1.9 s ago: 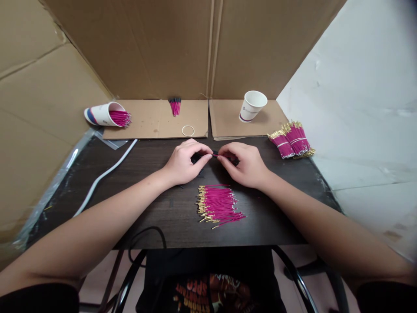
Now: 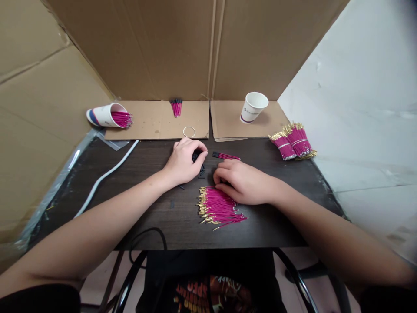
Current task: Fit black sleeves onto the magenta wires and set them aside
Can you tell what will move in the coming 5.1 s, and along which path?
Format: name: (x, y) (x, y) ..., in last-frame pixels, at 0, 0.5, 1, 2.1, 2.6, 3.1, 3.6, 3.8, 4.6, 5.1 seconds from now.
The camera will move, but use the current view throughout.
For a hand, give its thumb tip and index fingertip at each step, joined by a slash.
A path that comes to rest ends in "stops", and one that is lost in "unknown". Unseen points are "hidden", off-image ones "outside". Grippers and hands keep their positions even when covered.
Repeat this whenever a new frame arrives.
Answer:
magenta wire with gold tip: (216, 187) (214, 168) (220, 151) (220, 155) (220, 155) (222, 160) (222, 158) hidden hidden hidden
small black sleeve: hidden hidden (208, 150) (215, 154) (216, 155) (214, 159) (215, 157) hidden hidden hidden
right hand: (219, 185)/(220, 189) (220, 169)/(217, 170) (226, 153)/(224, 156) (225, 156)/(221, 157) (224, 156)/(220, 157) (225, 160)/(224, 161) (226, 161)/(226, 161) (223, 166)/(223, 165) (215, 189)/(216, 193) (215, 192)/(215, 193)

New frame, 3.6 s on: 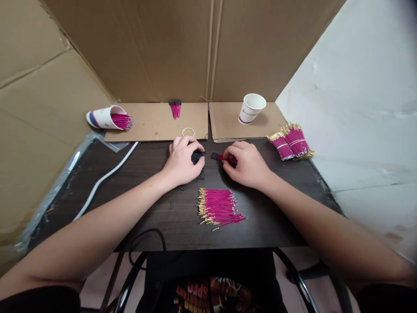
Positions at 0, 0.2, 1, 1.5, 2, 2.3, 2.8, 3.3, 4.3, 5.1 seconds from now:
magenta wire with gold tip: hidden hidden hidden hidden hidden hidden (210, 188) (212, 183) (219, 152) (219, 153)
left hand: (201, 157)/(203, 153) (202, 157)/(204, 152) (201, 157)/(201, 159) (205, 153)/(205, 155) (209, 154)/(210, 155) (209, 154)/(211, 154) (207, 153)/(210, 153) (207, 152)/(210, 152) stops
right hand: (225, 161)/(225, 162) (222, 166)/(222, 166) (214, 190)/(215, 193) (214, 192)/(214, 194) (211, 193)/(218, 195) (212, 192)/(217, 195) (213, 188)/(217, 192) (216, 184)/(217, 187) (224, 155)/(222, 152) (223, 156)/(220, 154)

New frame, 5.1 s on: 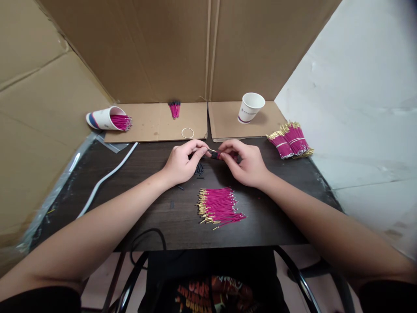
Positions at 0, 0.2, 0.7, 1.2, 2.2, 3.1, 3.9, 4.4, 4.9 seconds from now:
magenta wire with gold tip: hidden hidden hidden hidden hidden hidden (213, 189) (211, 181) (216, 152)
small black sleeve: (208, 150) (208, 149) (209, 149) (214, 154) (214, 154) (213, 158) hidden hidden hidden
left hand: (207, 149)/(208, 151) (207, 149)/(208, 151) (207, 149)/(208, 150) (209, 154)/(211, 154) (209, 155)/(210, 154) (200, 157)/(201, 155) (201, 154)/(201, 157) (203, 151)/(203, 154) (201, 148)/(201, 151)
right hand: (222, 155)/(220, 153) (222, 155)/(220, 154) (223, 156)/(219, 154) (221, 157)/(218, 155) (222, 157)/(219, 155) (223, 161)/(220, 160) (220, 191)/(221, 193) (217, 180)/(218, 183) (223, 153)/(218, 153)

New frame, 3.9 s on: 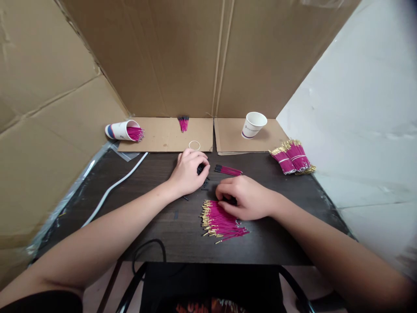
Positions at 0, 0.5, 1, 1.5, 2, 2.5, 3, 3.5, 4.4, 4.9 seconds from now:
magenta wire with gold tip: (217, 201) (216, 192) (222, 165) stops
right hand: (224, 203)/(225, 205) (221, 192)/(223, 195) (228, 166)/(224, 166) (229, 165)/(226, 167) (227, 165)/(224, 169) stops

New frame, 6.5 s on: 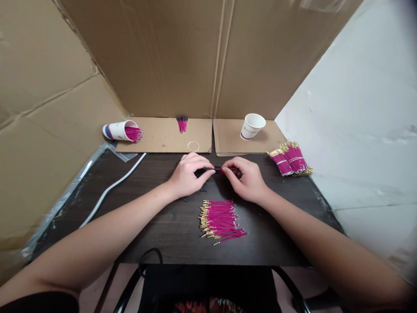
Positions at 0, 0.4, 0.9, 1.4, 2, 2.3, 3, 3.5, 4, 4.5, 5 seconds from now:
magenta wire with gold tip: hidden hidden hidden (215, 201) (215, 195) (216, 192) (220, 168) (221, 168) (222, 167) (221, 169) (220, 170)
small black sleeve: hidden hidden hidden hidden hidden hidden (211, 164) (212, 164) (216, 166) (217, 169) (217, 170)
left hand: (214, 171)/(213, 171) (203, 170)/(204, 170) (205, 170)/(205, 169) (204, 170)/(204, 172) (203, 172)/(203, 173) (204, 167)/(204, 168) (207, 165)/(210, 165) (209, 165)/(211, 166) (210, 166)/(212, 168) (212, 169)/(215, 171) (213, 170)/(215, 172)
right hand: (224, 169)/(223, 172) (223, 175)/(222, 179) (226, 175)/(224, 177) (219, 203)/(220, 205) (221, 195)/(223, 200) (220, 191)/(221, 196) (226, 168)/(224, 172) (226, 168)/(224, 172) (225, 169)/(225, 171) (224, 170)/(223, 172) (223, 171)/(222, 173)

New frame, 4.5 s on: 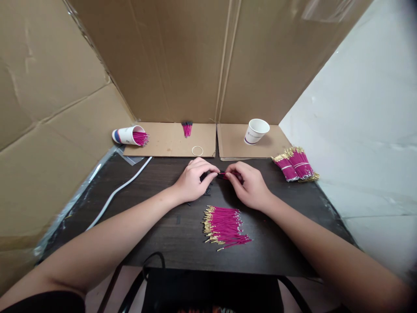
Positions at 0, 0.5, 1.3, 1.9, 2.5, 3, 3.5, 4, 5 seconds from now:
magenta wire with gold tip: hidden hidden hidden hidden hidden hidden (219, 206) (220, 199) (227, 171)
left hand: (217, 173)/(219, 175) (217, 175)/(220, 176) (208, 175)/(210, 175) (209, 176)/(209, 177) (209, 175)/(209, 176) (208, 177)/(208, 176) (209, 176)/(208, 178) (210, 169)/(210, 170) (215, 170)/(215, 168)
right hand: (228, 174)/(227, 177) (227, 175)/(226, 177) (228, 185)/(229, 187) (229, 181)/(228, 182) (229, 179)/(227, 180) (224, 211)/(225, 211) (226, 209)/(226, 211) (226, 200)/(224, 203) (231, 172)/(230, 174)

